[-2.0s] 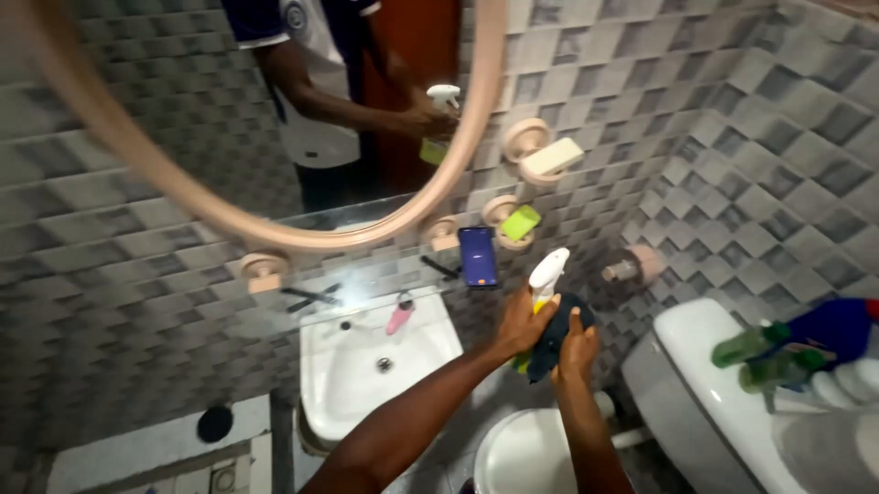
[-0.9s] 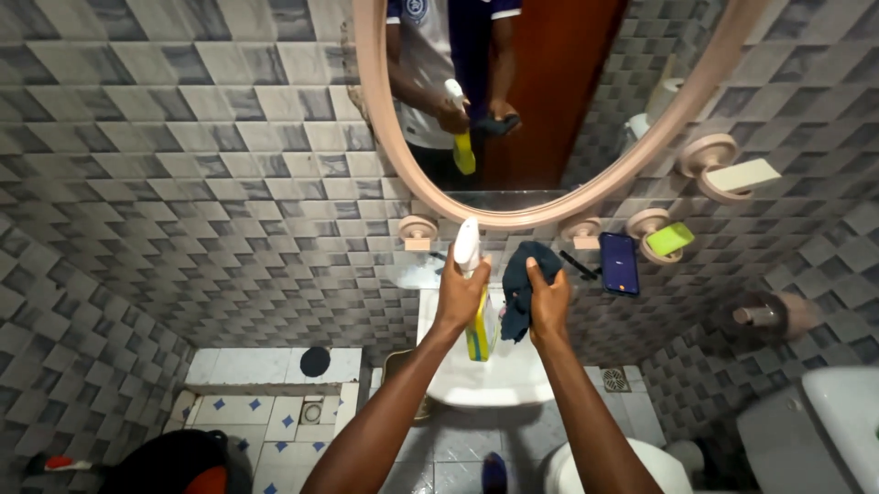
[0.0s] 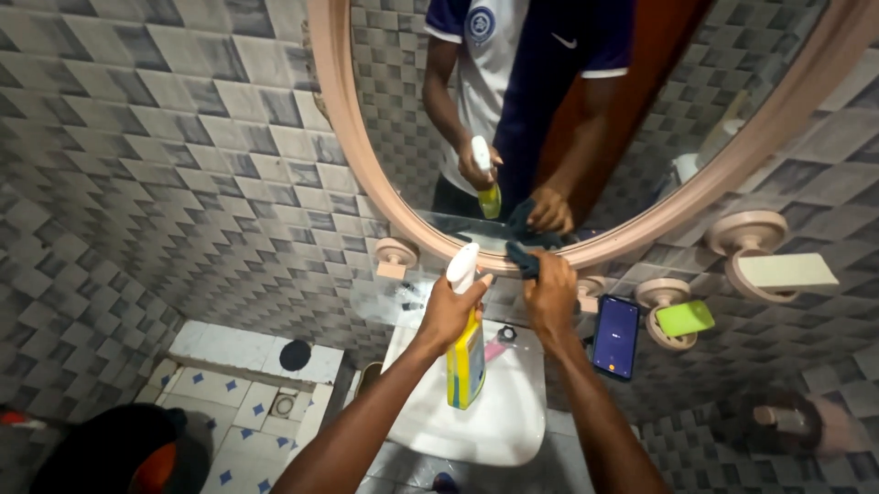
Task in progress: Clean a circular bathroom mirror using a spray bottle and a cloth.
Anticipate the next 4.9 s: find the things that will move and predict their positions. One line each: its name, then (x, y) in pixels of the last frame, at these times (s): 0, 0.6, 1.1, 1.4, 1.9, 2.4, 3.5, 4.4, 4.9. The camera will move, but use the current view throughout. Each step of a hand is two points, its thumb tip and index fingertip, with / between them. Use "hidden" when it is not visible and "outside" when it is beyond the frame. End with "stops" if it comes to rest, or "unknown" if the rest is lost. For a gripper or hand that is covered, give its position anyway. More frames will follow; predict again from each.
yellow spray bottle with white trigger: (464, 333) (498, 325) (506, 323) (494, 326) (459, 316) (446, 302) (435, 299) (432, 286) (432, 285)
dark blue cloth: (529, 261) (556, 256) (564, 262) (557, 254) (498, 236) (533, 241) (486, 227) (492, 224) (551, 230)
left hand: (488, 281)/(484, 274) (525, 267)/(520, 272) (531, 262)/(525, 273) (508, 264)/(506, 271) (469, 257)/(467, 257) (458, 241)/(457, 244) (447, 239)/(444, 238) (445, 235)/(441, 226) (443, 235)/(439, 227)
right hand: (533, 277)/(531, 254) (547, 280)/(539, 253) (547, 283)/(540, 255) (553, 274)/(549, 247) (474, 230)/(478, 225) (526, 248)/(524, 235) (464, 230)/(457, 214) (471, 247)/(455, 235) (544, 255)/(518, 241)

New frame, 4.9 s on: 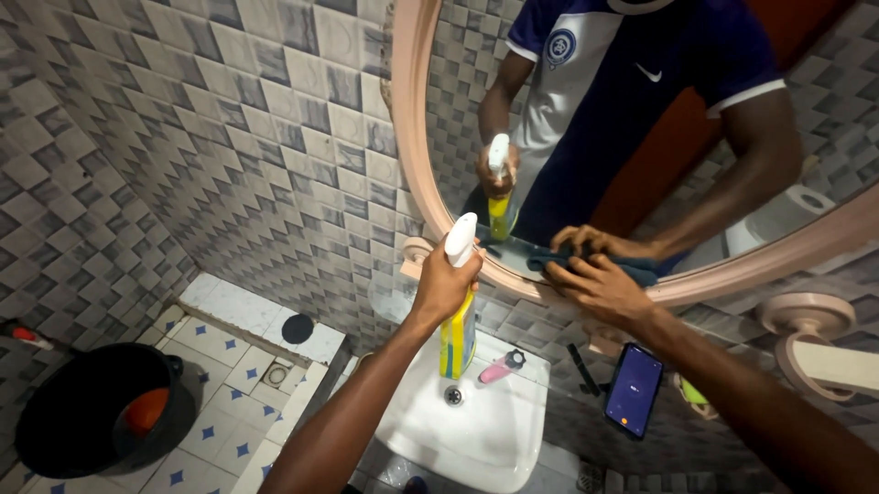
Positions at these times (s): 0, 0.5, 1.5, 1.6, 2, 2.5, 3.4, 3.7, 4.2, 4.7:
dark blue cloth: (591, 270) (527, 248) (539, 258) (558, 269) (575, 269) (557, 264) (544, 251) (587, 269) (561, 272) (525, 234)
left hand: (482, 254)/(479, 245) (482, 254)/(477, 245) (472, 253)/(469, 241) (473, 254)/(470, 243) (489, 259)/(484, 244) (488, 263)/(487, 250) (497, 263)/(493, 250) (496, 264)/(493, 255) (488, 262)/(487, 250) (480, 260)/(477, 250)
right hand: (578, 295)/(554, 274) (511, 273)/(497, 251) (518, 278)/(497, 260) (548, 288)/(521, 272) (557, 288)/(534, 273) (541, 286)/(519, 270) (518, 263)/(502, 246) (575, 293)/(548, 280) (545, 294)/(521, 281) (496, 249)/(482, 235)

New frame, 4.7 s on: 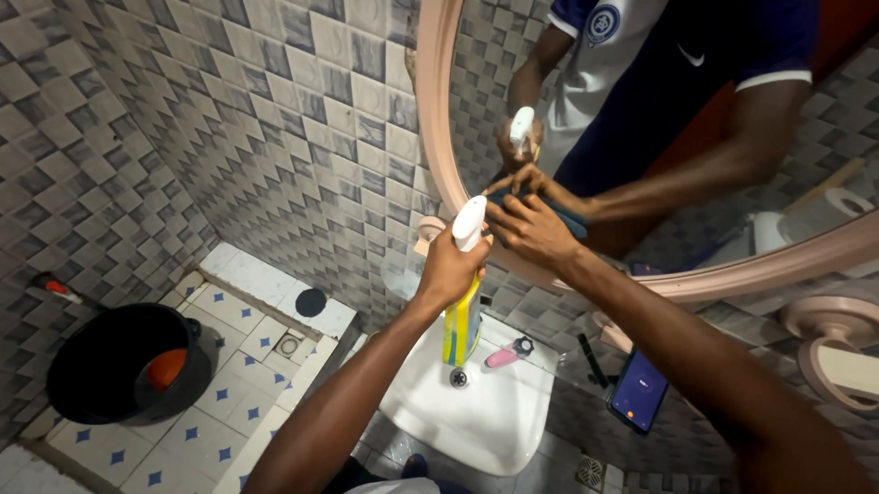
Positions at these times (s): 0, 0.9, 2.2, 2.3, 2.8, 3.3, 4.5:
yellow spray bottle with white trigger: (463, 288) (472, 295) (493, 306) (494, 309) (470, 300) stops
dark blue cloth: (537, 220) (570, 260) (616, 266) (601, 262) (536, 221) (563, 257) (535, 223)
left hand: (490, 241)/(487, 231) (497, 247)/(497, 238) (523, 256)/(521, 248) (523, 258)/(520, 249) (490, 248)/(490, 240) (496, 250)/(494, 243) (488, 255)/(487, 247)
right hand: (507, 232)/(494, 217) (554, 281)/(536, 267) (616, 301)/(598, 283) (585, 287)/(568, 270) (511, 236)/(501, 212) (542, 282)/(530, 268) (503, 237)/(489, 214)

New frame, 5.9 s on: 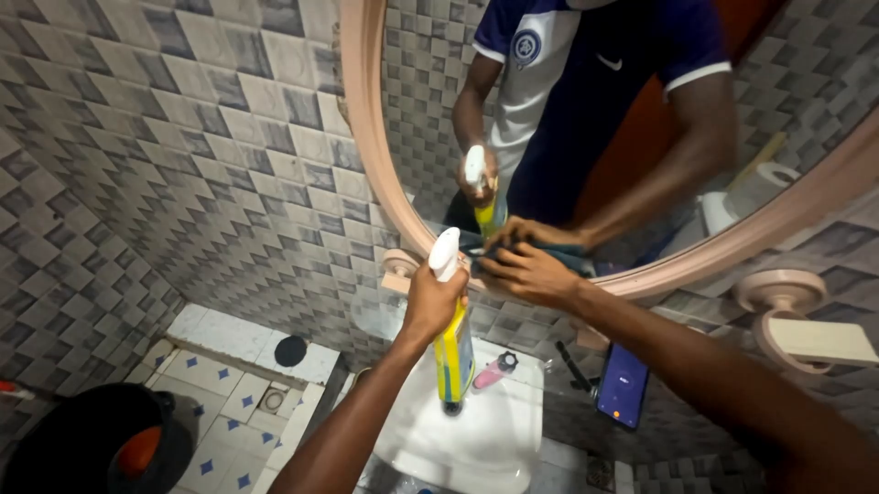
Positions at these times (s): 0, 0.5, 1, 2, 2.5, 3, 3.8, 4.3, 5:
yellow spray bottle with white trigger: (450, 322) (457, 323) (474, 318) (453, 318) (464, 319) (458, 320) (447, 331) (435, 327) (432, 328)
dark blue cloth: (533, 261) (542, 261) (602, 260) (502, 241) (561, 263) (551, 271) (563, 289) (556, 291) (512, 283)
left hand: (464, 270)/(465, 261) (471, 268)/(468, 259) (493, 265)/(489, 254) (468, 261)/(466, 256) (483, 265)/(479, 256) (482, 265)/(479, 259) (470, 278)/(471, 270) (459, 276)/(460, 270) (460, 278)/(461, 270)
right hand: (512, 285)/(488, 275) (522, 283)/(501, 269) (589, 286)/(560, 273) (476, 264)/(467, 250) (546, 287)/(529, 272) (524, 288)/(508, 270) (555, 312)/(544, 298) (554, 322)/(539, 306) (487, 296)/(476, 283)

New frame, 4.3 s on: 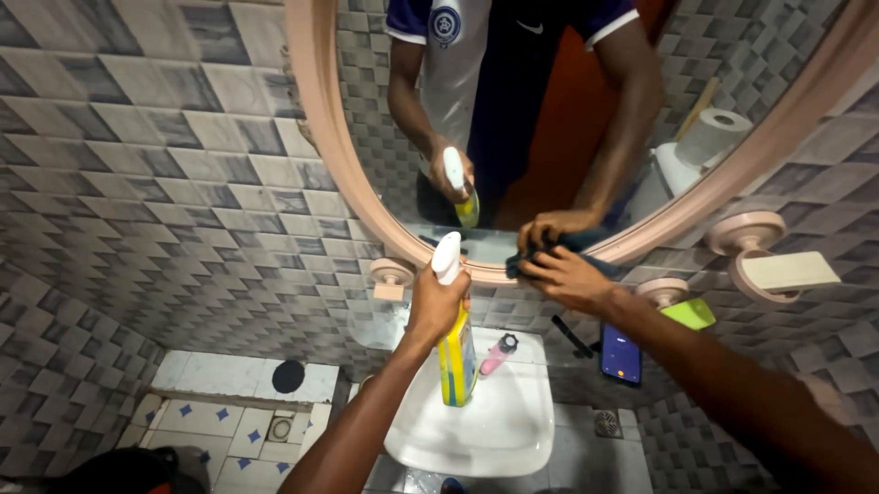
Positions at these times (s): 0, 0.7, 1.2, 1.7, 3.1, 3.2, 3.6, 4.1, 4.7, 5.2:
yellow spray bottle with white trigger: (453, 327) (451, 329) (466, 325) (460, 318) (400, 330) (394, 332) (370, 332) (378, 327) (391, 317) (394, 316)
dark blue cloth: (556, 265) (514, 266) (612, 249) (564, 263) (500, 332) (489, 335) (474, 323) (565, 284) (511, 283) (484, 273)
left hand: (466, 273)/(466, 266) (468, 274)/(466, 266) (482, 272)/(480, 262) (476, 262)/(472, 255) (443, 288)/(448, 281) (438, 293)/(445, 287) (418, 292)/(421, 291) (421, 286)/(428, 285) (432, 279)/(438, 279) (439, 276)/(442, 275)
right hand: (560, 294)/(542, 282) (493, 284)/(479, 274) (600, 276)/(598, 267) (549, 287)/(539, 278) (511, 308)/(504, 287) (510, 319)/(500, 295) (482, 316)/(488, 307) (548, 277)/(609, 292) (489, 277)/(516, 280) (447, 284)/(454, 275)

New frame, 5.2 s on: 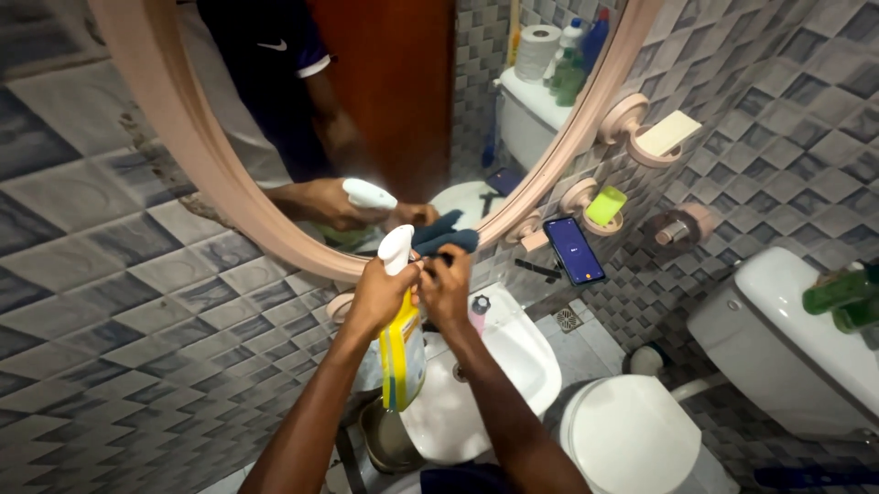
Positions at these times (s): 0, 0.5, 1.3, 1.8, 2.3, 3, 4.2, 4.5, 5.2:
yellow spray bottle with white trigger: (400, 327) (404, 326) (404, 322) (412, 322) (413, 323) (408, 327) (425, 325) (422, 322) (439, 320)
dark blue cloth: (448, 244) (512, 198) (471, 225) (484, 228) (479, 226) (484, 227) (464, 232) (470, 220) (480, 224)
left hand: (420, 266)/(420, 265) (421, 266)/(423, 267) (420, 260)/(421, 258) (425, 260)/(426, 258) (427, 261)/(428, 259) (423, 265)/(424, 263) (440, 265)/(442, 264) (434, 262)/(435, 260) (448, 259)/(447, 257)
right hand: (421, 273)/(424, 261) (491, 230)/(497, 218) (456, 251)/(466, 237) (467, 237)/(487, 219) (470, 250)/(470, 231) (474, 232)/(488, 220) (455, 254)/(455, 237) (467, 241)/(466, 227) (474, 243)/(470, 223)

